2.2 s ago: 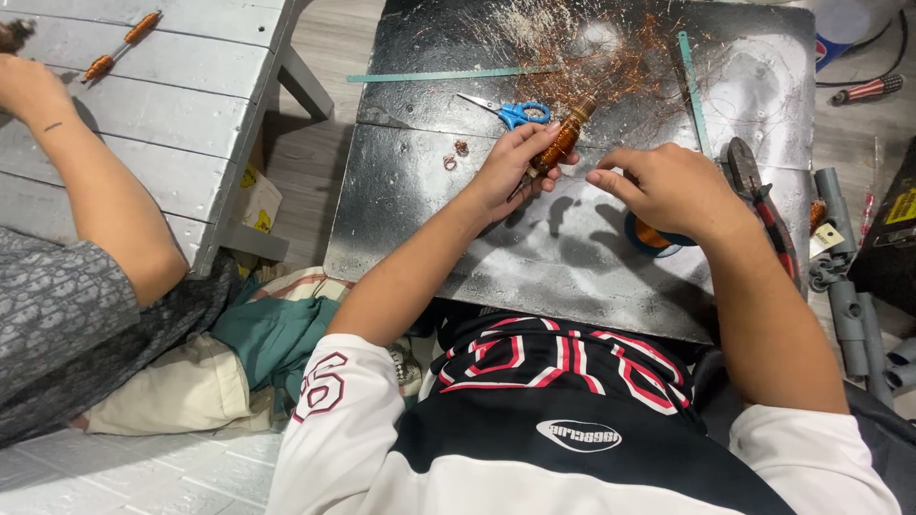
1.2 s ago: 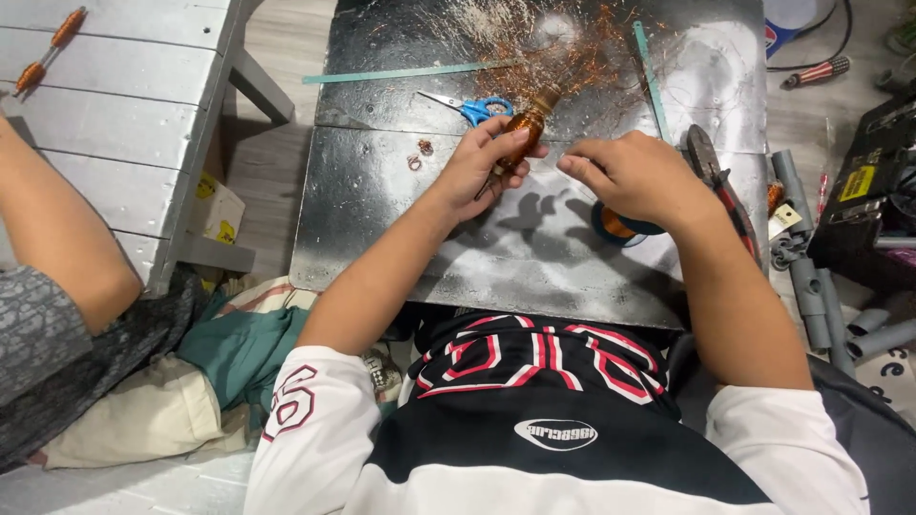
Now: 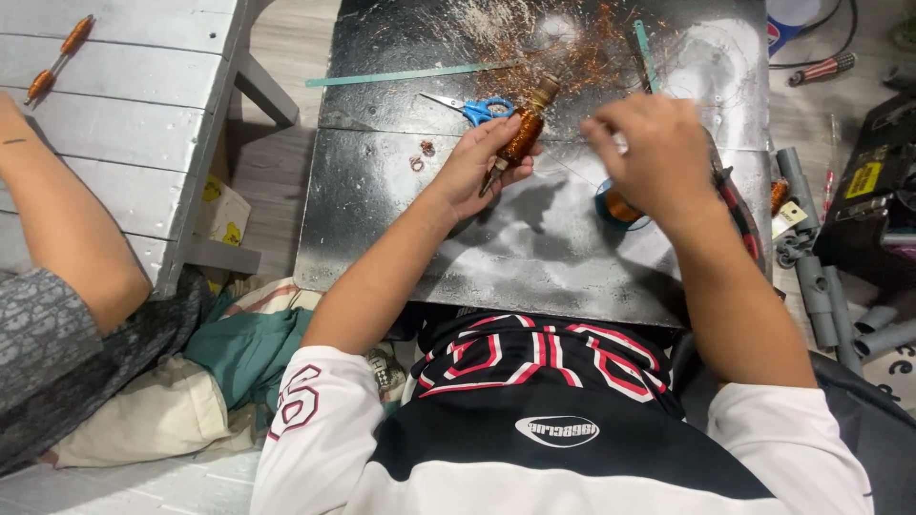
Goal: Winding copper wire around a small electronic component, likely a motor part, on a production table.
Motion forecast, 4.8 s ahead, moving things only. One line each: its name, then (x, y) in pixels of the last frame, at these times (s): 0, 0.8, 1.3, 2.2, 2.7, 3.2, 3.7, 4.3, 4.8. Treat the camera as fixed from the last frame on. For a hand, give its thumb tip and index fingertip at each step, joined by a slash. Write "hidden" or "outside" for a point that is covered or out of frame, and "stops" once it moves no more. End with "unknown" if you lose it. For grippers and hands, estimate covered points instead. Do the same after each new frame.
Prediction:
left hand: (516, 120)/(533, 125) (506, 111)/(522, 119) (513, 115)/(528, 124) (519, 120)/(521, 135) stops
right hand: (584, 124)/(598, 123) (563, 154)/(559, 145) (560, 151)/(567, 153) (557, 157)/(567, 157) stops

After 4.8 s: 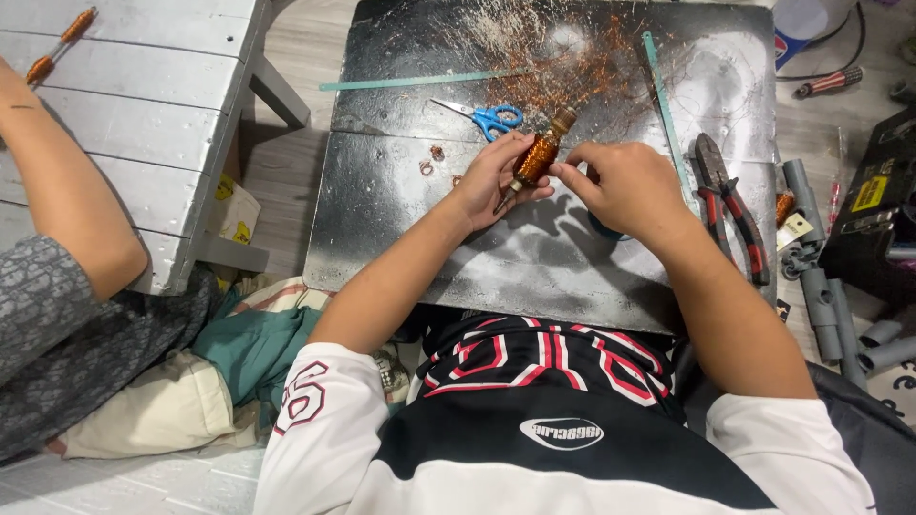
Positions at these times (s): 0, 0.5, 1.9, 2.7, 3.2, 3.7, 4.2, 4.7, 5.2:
left hand: (533, 133)/(532, 147) (531, 135)/(532, 148) (533, 135)/(541, 141) (539, 138)/(546, 144) (541, 135)/(552, 154) (547, 135)/(557, 153) stops

